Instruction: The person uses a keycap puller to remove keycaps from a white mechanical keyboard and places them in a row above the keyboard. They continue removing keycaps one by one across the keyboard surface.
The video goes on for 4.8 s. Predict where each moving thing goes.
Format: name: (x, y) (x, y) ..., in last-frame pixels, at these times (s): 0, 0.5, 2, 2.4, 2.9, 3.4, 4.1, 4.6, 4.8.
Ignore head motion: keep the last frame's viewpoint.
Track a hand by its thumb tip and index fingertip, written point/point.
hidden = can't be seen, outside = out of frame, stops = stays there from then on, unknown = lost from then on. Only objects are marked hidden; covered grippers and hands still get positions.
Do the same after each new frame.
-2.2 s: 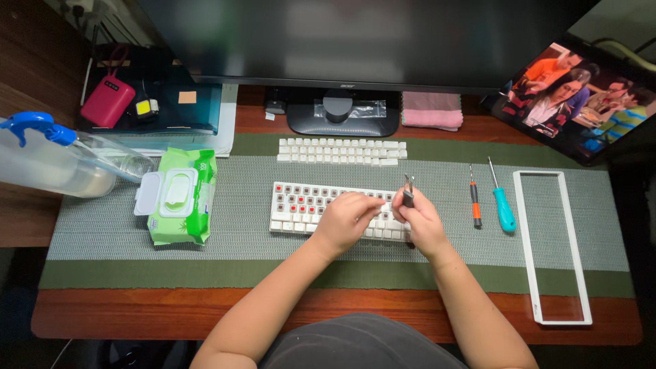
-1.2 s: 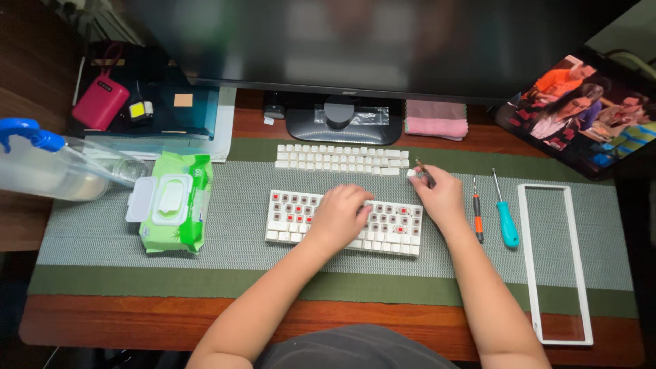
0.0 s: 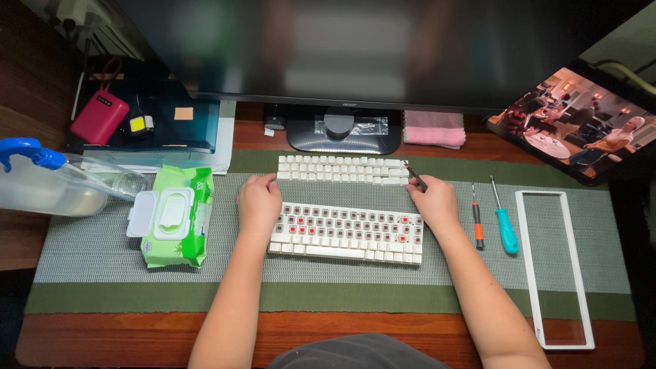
black-handled wire keycap puller: (419, 181) (421, 183) (310, 188) (310, 188) (438, 170) (432, 177) (374, 261) (358, 265) (356, 256)
left hand: (272, 183)/(273, 176) (275, 183)/(275, 176) (278, 187)/(293, 175) (272, 178)/(272, 172) (272, 177)/(271, 167) (274, 183)/(272, 169) (334, 311)/(337, 307) (326, 325)/(327, 324) (322, 316)/(326, 313)
right hand: (409, 187)/(413, 184) (410, 187)/(414, 183) (322, 189)/(299, 178) (317, 187)/(301, 178) (426, 173)/(419, 165) (422, 181)/(415, 172) (354, 262)/(351, 279) (335, 277)/(345, 289) (335, 268)/(343, 279)

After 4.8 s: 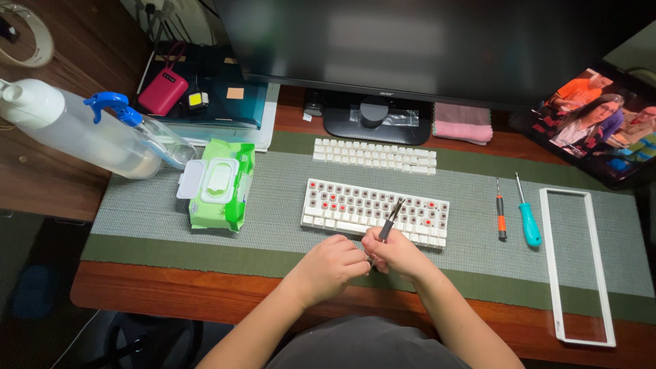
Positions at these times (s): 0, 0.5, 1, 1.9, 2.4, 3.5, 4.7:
black-handled wire keycap puller: (386, 230) (370, 220) (349, 214) (331, 195) (323, 205) (310, 213) (310, 216)
left hand: (356, 274)/(361, 271) (342, 261)/(341, 255) (327, 252)/(320, 244) (301, 223)/(298, 211) (300, 221)/(295, 208) (310, 219)/(311, 208) (309, 221)/(311, 205)
right hand: (366, 239)/(373, 251) (354, 234)/(357, 226) (332, 237)/(339, 222) (321, 207)/(326, 195) (310, 216)/(313, 207) (307, 218)/(311, 208) (311, 223)/(308, 214)

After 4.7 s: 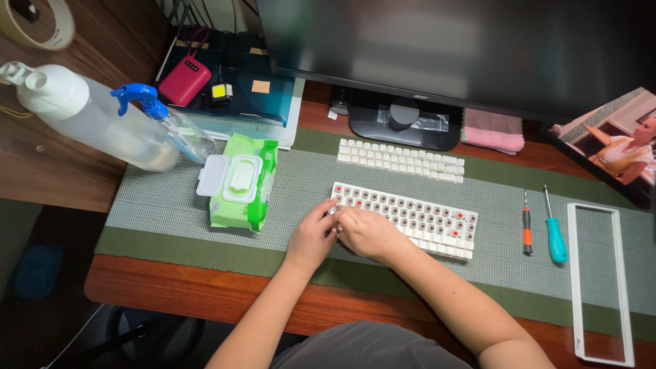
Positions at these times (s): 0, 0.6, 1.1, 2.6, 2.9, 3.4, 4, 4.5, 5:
black-handled wire keycap puller: (339, 224) (343, 227) (348, 220) (355, 170) (360, 161) (366, 174) (368, 172) (386, 153) (387, 198)
wide white shift keycap: hidden hidden (337, 215) (331, 171) (337, 169) (347, 168) (347, 166) (348, 164) (344, 170)
left hand: (335, 229)/(339, 212) (337, 231)/(338, 214) (334, 221)/(330, 205) (330, 171)/(325, 164) (341, 169)/(332, 165) (348, 167)/(334, 170) (349, 168)/(336, 170) (347, 165)/(331, 172) (353, 238)/(354, 233)
right hand: (339, 232)/(338, 222) (340, 233)/(339, 224) (342, 227)/(345, 213) (355, 175)/(356, 168) (354, 166)/(358, 155) (370, 182)/(360, 179) (366, 177)/(360, 174) (378, 159)/(377, 165) (383, 193)/(379, 195)

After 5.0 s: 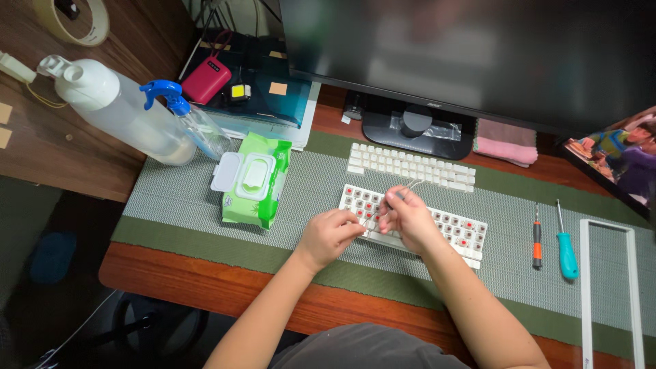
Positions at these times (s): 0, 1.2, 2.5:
black-handled wire keycap puller: (395, 199) (394, 209) (368, 225)
right hand: (391, 193)/(388, 196) (376, 231)/(387, 207) (360, 232)/(363, 220)

